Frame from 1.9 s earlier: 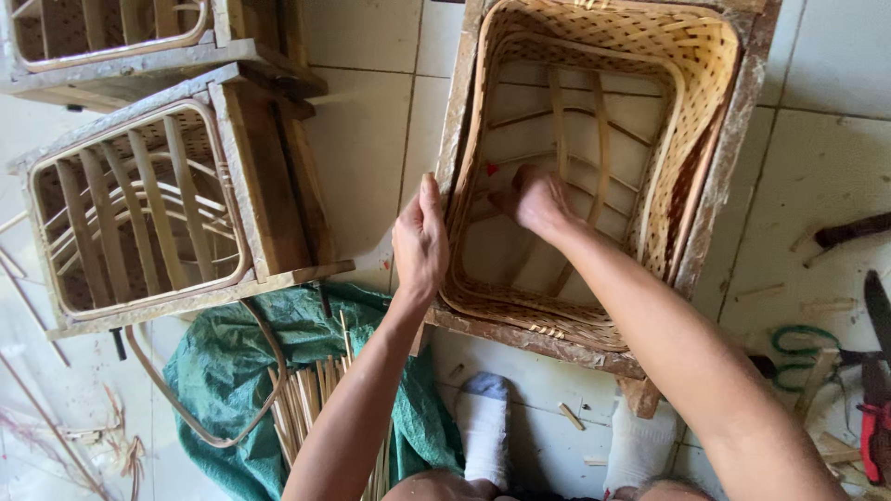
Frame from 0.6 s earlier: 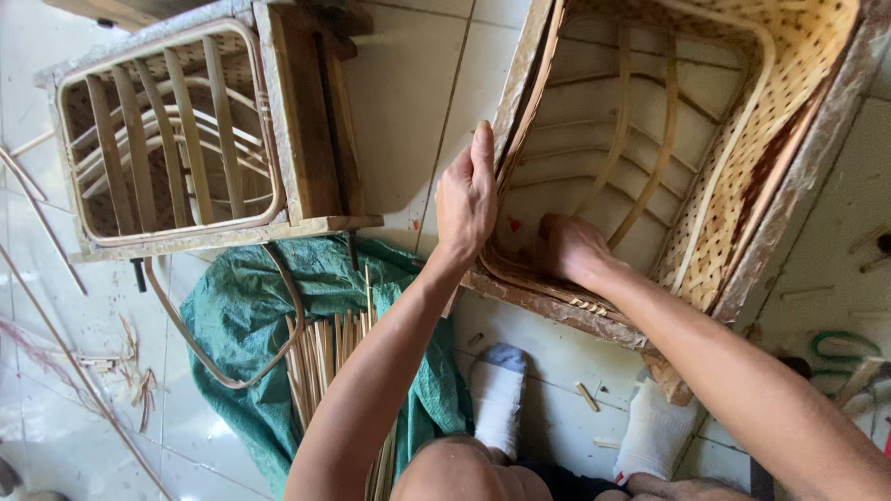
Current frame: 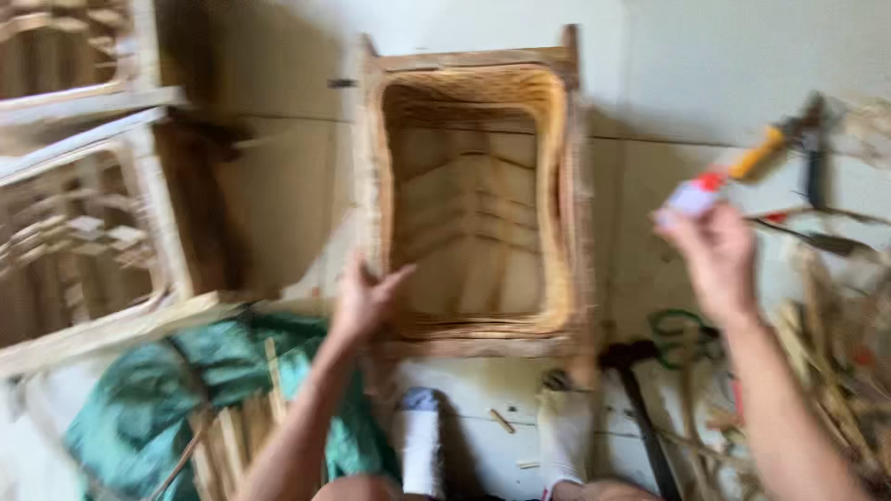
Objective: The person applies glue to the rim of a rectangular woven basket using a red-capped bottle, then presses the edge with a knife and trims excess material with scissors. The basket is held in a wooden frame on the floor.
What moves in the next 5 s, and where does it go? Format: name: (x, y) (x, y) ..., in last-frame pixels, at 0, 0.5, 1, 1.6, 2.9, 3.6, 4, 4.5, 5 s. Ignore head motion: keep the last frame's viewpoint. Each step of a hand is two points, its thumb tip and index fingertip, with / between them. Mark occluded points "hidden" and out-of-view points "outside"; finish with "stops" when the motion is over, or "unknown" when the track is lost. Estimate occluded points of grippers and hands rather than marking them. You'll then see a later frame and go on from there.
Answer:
woven basket in wooden frame: (473, 209) (487, 211) (493, 206) (483, 209) (476, 198) (476, 203) (435, 209) (467, 205) (467, 202)
red-capped glue bottle: (693, 198) (681, 188) (673, 178) stops
knife with long wooden handle: (741, 315) (741, 315) (741, 315) (761, 299) (655, 358) (502, 392) (498, 376) (484, 390) (473, 208)
left hand: (412, 266)/(395, 243) (483, 371)/(461, 313) (527, 357)/(528, 306) (541, 358)/(524, 326) (529, 343)/(551, 304) (388, 340)/(383, 307) (415, 330)/(370, 289) (416, 327)/(372, 285) (420, 294)/(349, 263)
right hand: (673, 222)/(679, 209) (650, 200)/(681, 186) (685, 397)/(698, 381) (748, 299)/(756, 303) (650, 373)/(616, 325) (474, 404)/(459, 354) (464, 382)/(460, 351) (478, 405)/(448, 355) (473, 215)/(427, 210)

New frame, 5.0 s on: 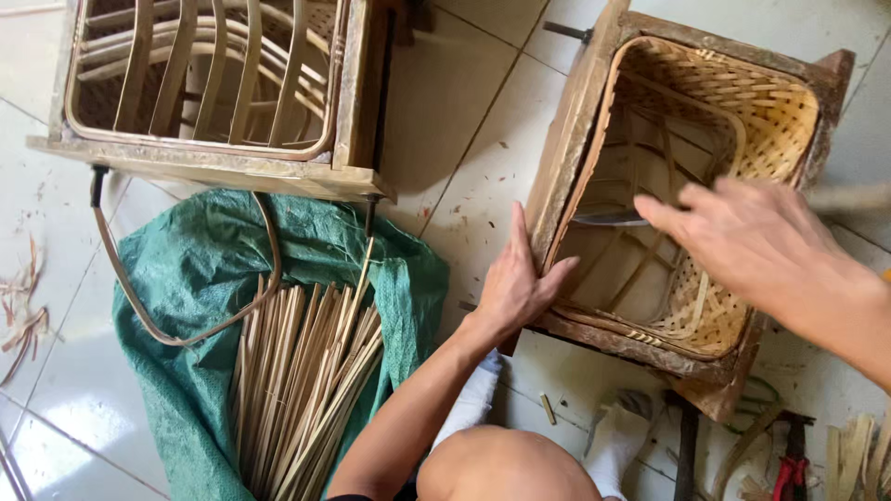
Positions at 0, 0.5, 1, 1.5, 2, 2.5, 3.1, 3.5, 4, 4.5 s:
woven basket in wooden frame: (685, 202) (681, 192) (677, 191) (668, 221) (666, 212) (691, 197) (681, 203) (660, 218) (659, 218) (649, 220)
knife with long wooden handle: (710, 212) (628, 117) (661, 92) outside (835, 9) outside outside outside outside outside
left hand: (572, 265)/(508, 202) (564, 265)/(518, 202) (561, 266)/(525, 200) (601, 167)/(550, 110) (585, 160)/(541, 106) (601, 163)/(562, 89) (599, 162)/(565, 90) (743, 90)/outside (761, 98)/(691, 72) (757, 99)/(698, 65)
right hand: (700, 218)/(640, 190) (606, 179)/(614, 174) (657, 75)/(666, 93) outside (759, 13)/(751, 12) outside outside outside outside (872, 95)/(880, 100)

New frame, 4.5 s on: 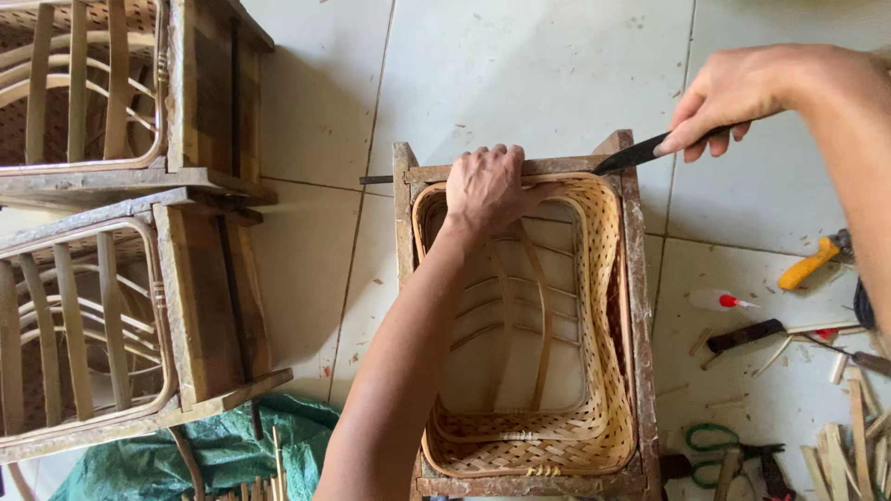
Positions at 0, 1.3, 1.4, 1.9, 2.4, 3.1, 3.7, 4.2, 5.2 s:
woven basket in wooden frame: (525, 323) (526, 311) (526, 310) (520, 299) (527, 307) (535, 321) (530, 327) (527, 319) (531, 327)
knife with long wooden handle: (696, 134) (745, 270) (741, 284) (783, 411) (737, 484) (744, 475) outside outside outside
left hand: (566, 189)/(511, 167) (634, 324)/(606, 277) (638, 325)/(613, 279) (622, 357)/(605, 312) (643, 410)/(619, 338) (553, 495)/(588, 459) (551, 496)/(586, 464) (554, 498)/(585, 463) (516, 500)/(522, 460)
right hand: (664, 150)/(679, 145) (665, 238)/(685, 259) (666, 244)/(676, 256) (727, 357)/(731, 374) (674, 413)/(686, 426) (698, 423)/(687, 413) outside outside outside/(657, 484)

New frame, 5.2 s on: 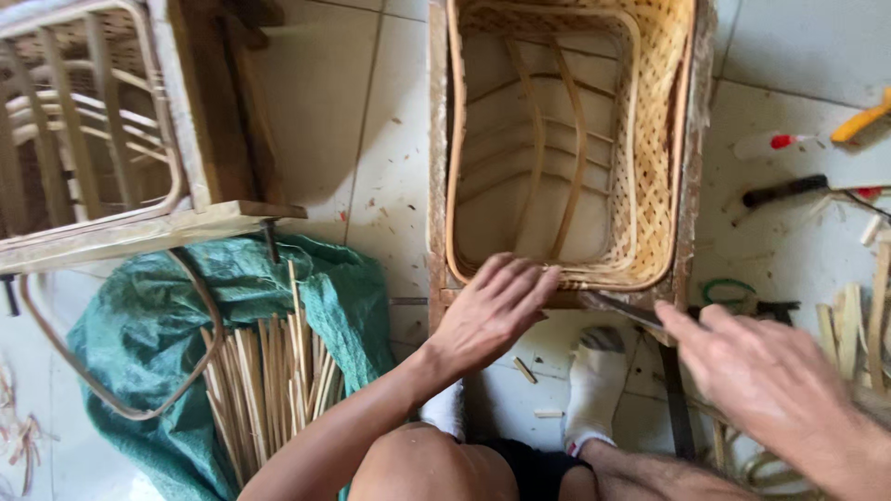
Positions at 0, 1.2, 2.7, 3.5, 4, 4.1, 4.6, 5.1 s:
woven basket in wooden frame: (568, 139) (550, 125) (549, 139) (546, 112) (516, 96) (525, 110) (505, 128) (505, 115)
knife with long wooden handle: (682, 334) (719, 233) (788, 292) (777, 291) (769, 291) stops
left hand: (538, 313)/(551, 267) (469, 221)/(382, 176) (454, 115)/(382, 49) (426, 168)/(419, 133) (498, 261)/(486, 204) (487, 275)/(478, 220) (462, 284)/(452, 240) (455, 238)/(455, 225)
right hand: (694, 356)/(674, 305) (720, 256)/(696, 211) (762, 292)/(797, 262) (750, 197)/(766, 210) (570, 251)/(578, 189) (577, 251)/(582, 199) (765, 378)/(780, 363) (727, 348)/(723, 345)

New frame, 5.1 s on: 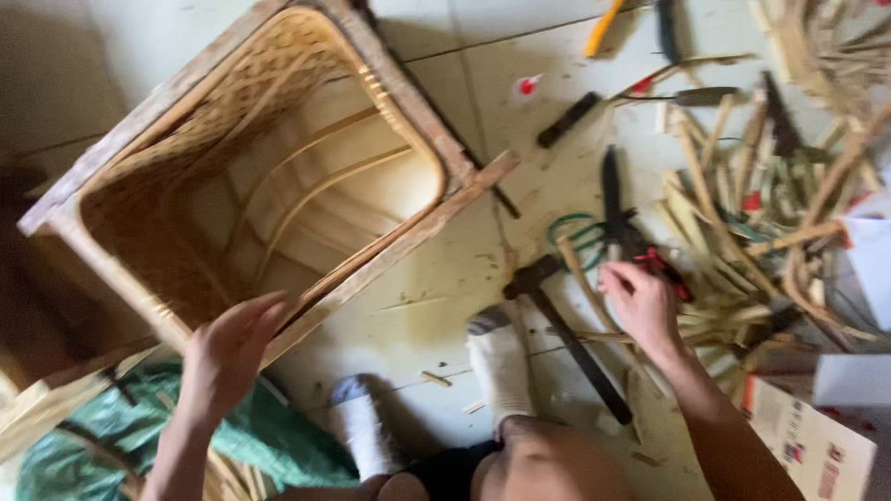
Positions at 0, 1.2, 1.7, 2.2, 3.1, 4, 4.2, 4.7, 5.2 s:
woven basket in wooden frame: (265, 181) (222, 230) (224, 210) (227, 207) (229, 207) (226, 206) (222, 205) (215, 208) (216, 215)
green-handled scissors: (585, 237) (544, 252) (400, 249) (406, 247) (384, 258) (370, 269) (371, 270) (358, 274) (365, 279)
left hand: (273, 318)/(276, 301) (283, 373)/(239, 350) (287, 365)/(240, 338) (295, 366)/(240, 337) (295, 363)/(243, 337) (290, 365)/(243, 341) (289, 363)/(242, 339) (287, 361)/(244, 338) (266, 385)/(227, 371)
right hand: (610, 277)/(609, 273) (522, 290)/(528, 250) (375, 298)/(364, 244) (381, 290)/(378, 250) (355, 304)/(357, 252) (340, 321)/(342, 266) (352, 322)/(349, 266) (332, 325)/(336, 268) (347, 323)/(351, 271)

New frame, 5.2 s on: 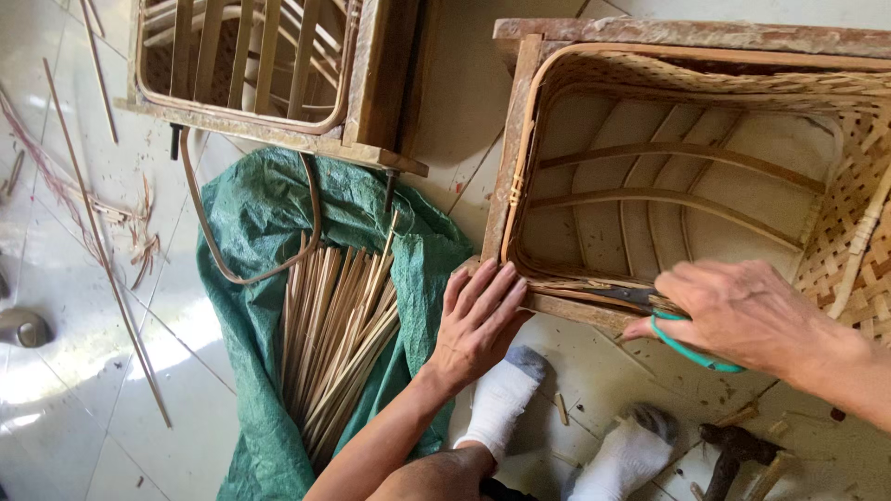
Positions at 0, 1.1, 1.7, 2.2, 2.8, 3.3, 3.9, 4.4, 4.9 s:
woven basket in wooden frame: (710, 181) (692, 177) (695, 180) (717, 180) (690, 181) (704, 181) (709, 186) (685, 200) (686, 194)
green-handled scissors: (659, 306) (619, 302) (620, 311) (624, 310) (862, 399) (835, 373) (802, 380) outside outside
left hand: (521, 309)/(523, 279) (517, 306)/(521, 279) (513, 308)/(520, 280) (515, 307)/(517, 281) (630, 334)/(653, 282) (637, 339)/(644, 291) (633, 329)/(638, 289) (589, 400)/(606, 356) (532, 265)/(536, 288)
right hand: (642, 342)/(685, 304) (604, 337)/(648, 289) (608, 342)/(654, 298) (603, 335)/(640, 300) (784, 409)/(863, 383) (776, 380)/(842, 368) (755, 376)/(820, 373) outside outside

